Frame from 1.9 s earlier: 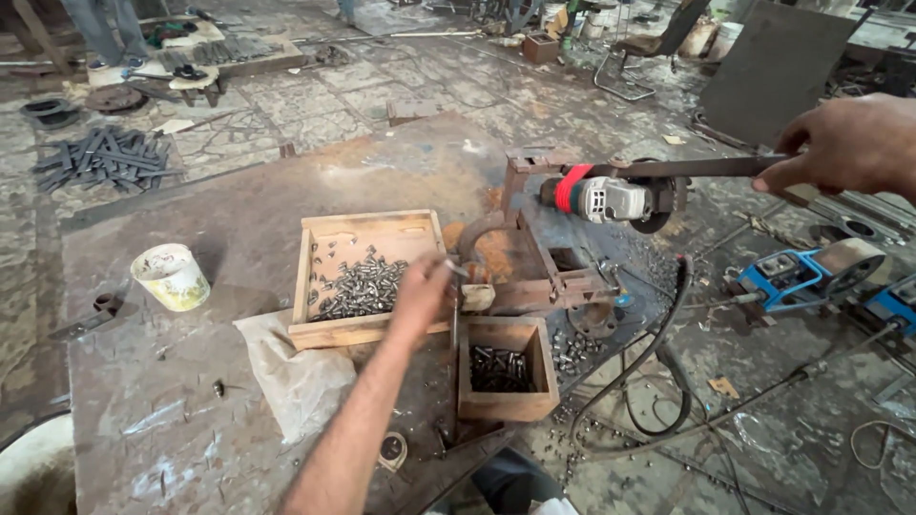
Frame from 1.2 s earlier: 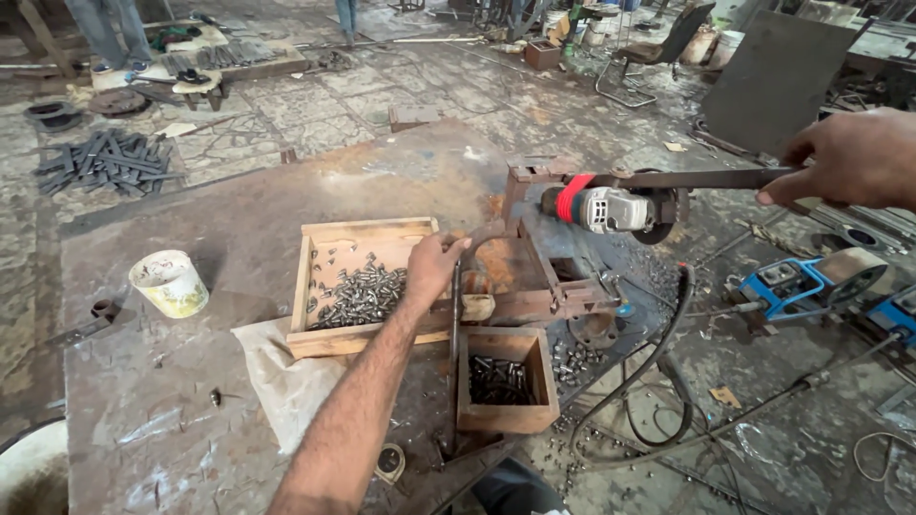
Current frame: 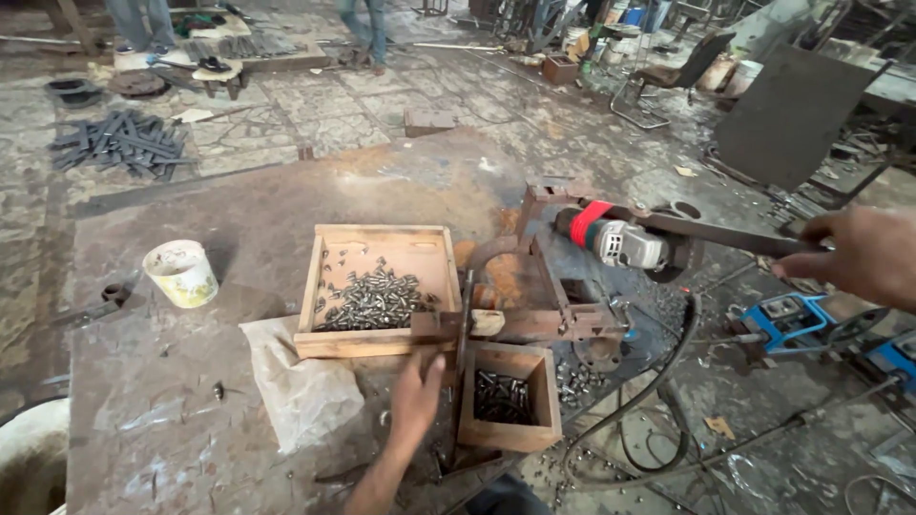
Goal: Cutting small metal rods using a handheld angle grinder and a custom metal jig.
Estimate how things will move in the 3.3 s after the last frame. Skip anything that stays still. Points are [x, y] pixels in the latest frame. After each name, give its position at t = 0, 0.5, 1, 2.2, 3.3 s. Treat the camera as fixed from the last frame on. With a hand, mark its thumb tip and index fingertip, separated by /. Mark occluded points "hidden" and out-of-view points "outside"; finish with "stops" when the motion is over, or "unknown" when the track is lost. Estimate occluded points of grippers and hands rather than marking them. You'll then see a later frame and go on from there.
angle grinder with red tape and lever handle: [630, 243] [628, 248] [640, 237] [631, 250] [610, 265]
long steel holder rod: [459, 368] [453, 356] [524, 327] [540, 313] [540, 306]
left hand: [439, 358]/[433, 347] [451, 393]/[449, 378] [479, 340]/[483, 327] [528, 318]/[521, 312] [530, 314]/[523, 306]
right hand: [777, 275]/[811, 250] [779, 286]/[821, 257] [802, 258]/[831, 233] [778, 322]/[821, 297] [699, 380]/[736, 364]

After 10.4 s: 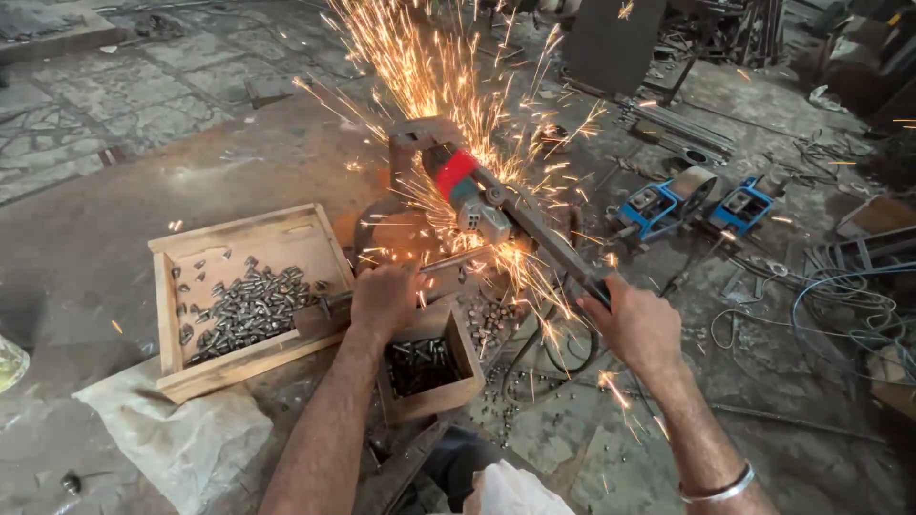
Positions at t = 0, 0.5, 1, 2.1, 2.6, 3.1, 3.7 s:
angle grinder with red tape and lever handle: [484, 212] [486, 211] [503, 176] hidden hidden [520, 150] [516, 154]
long steel holder rod: [424, 269] [424, 271] [425, 270] [304, 363] [334, 393] [341, 404] [497, 338]
left hand: [425, 279]/[410, 274] [424, 281]/[409, 277] [419, 280]/[409, 273] [289, 353]/[302, 358] [313, 383]/[332, 387] [327, 400]/[352, 403] [503, 338]/[510, 351]
right hand: [581, 300]/[609, 299] [596, 285]/[616, 270] [627, 174]/[668, 153] unknown

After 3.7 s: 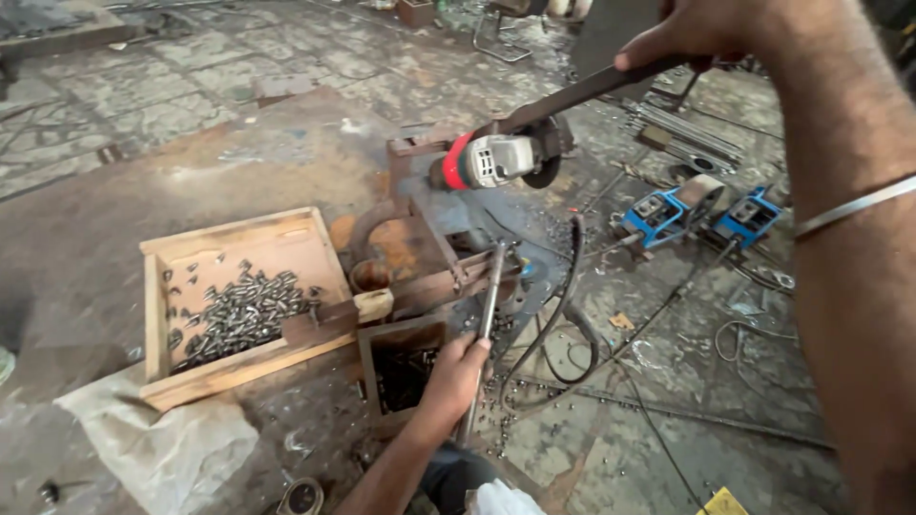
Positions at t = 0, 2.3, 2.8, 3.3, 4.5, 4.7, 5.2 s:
angle grinder with red tape and lever handle: [501, 157] hidden hidden [498, 172] [487, 194] [487, 197] [482, 190]
long steel holder rod: [482, 340] [337, 371] [337, 371] [337, 371] [337, 371] [337, 371] [345, 350]
left hand: [488, 340]/[496, 354] [388, 376]/[381, 357] [426, 371]/[426, 374] [418, 376]/[416, 378] [326, 267]/[325, 252] [319, 281]/[310, 260] [347, 386]/[337, 373]

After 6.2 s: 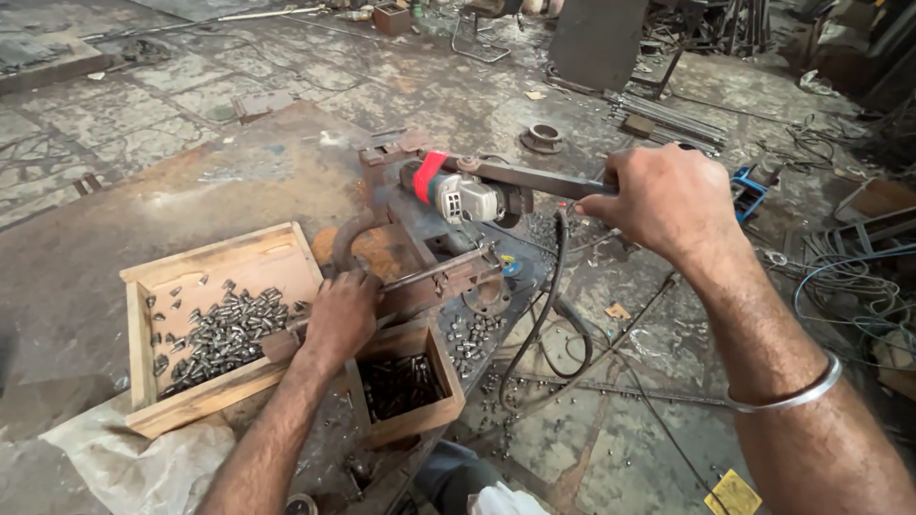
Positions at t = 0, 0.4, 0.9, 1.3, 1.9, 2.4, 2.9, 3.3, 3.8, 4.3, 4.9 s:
angle grinder with red tape and lever handle: [469, 196] [468, 196] [464, 198] [465, 201] [470, 201] [468, 208] [460, 219] stops
left hand: [376, 298]/[375, 290] [377, 297]/[377, 287] [382, 297]/[379, 292] [382, 295]/[381, 292] [397, 298]/[383, 298] stops
right hand: [577, 212]/[622, 198] [577, 217]/[621, 203] [579, 219]/[621, 199] [582, 222]/[621, 197] [594, 222]/[632, 203] [596, 245]/[633, 220] [571, 295]/[600, 274] [566, 303]/[592, 280] [567, 301]/[594, 289] [567, 304]/[594, 284] [568, 304]/[596, 294]

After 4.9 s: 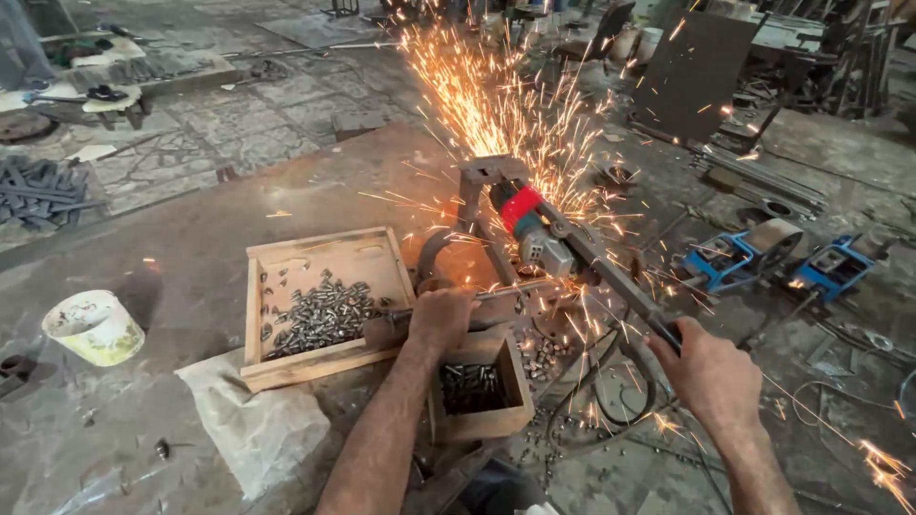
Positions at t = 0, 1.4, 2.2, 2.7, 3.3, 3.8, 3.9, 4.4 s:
angle grinder with red tape and lever handle: [547, 246] [548, 245] [546, 246] [546, 248] [558, 236] [570, 205] stops
long steel holder rod: [478, 296] [480, 299] [479, 300] [478, 301] [484, 299] [481, 299] [482, 295] [442, 354]
left hand: [479, 305]/[468, 303] [480, 305]/[466, 303] [482, 305]/[470, 300] [480, 306]/[467, 302] [480, 312]/[467, 308] [473, 306]/[466, 304] [473, 303]/[466, 301] [417, 388]/[416, 384]
right hand: [647, 341]/[677, 336] [648, 345]/[678, 343] [647, 346]/[675, 345] [643, 345]/[672, 351] [684, 303]/[710, 289] [703, 189]/[758, 175] stops

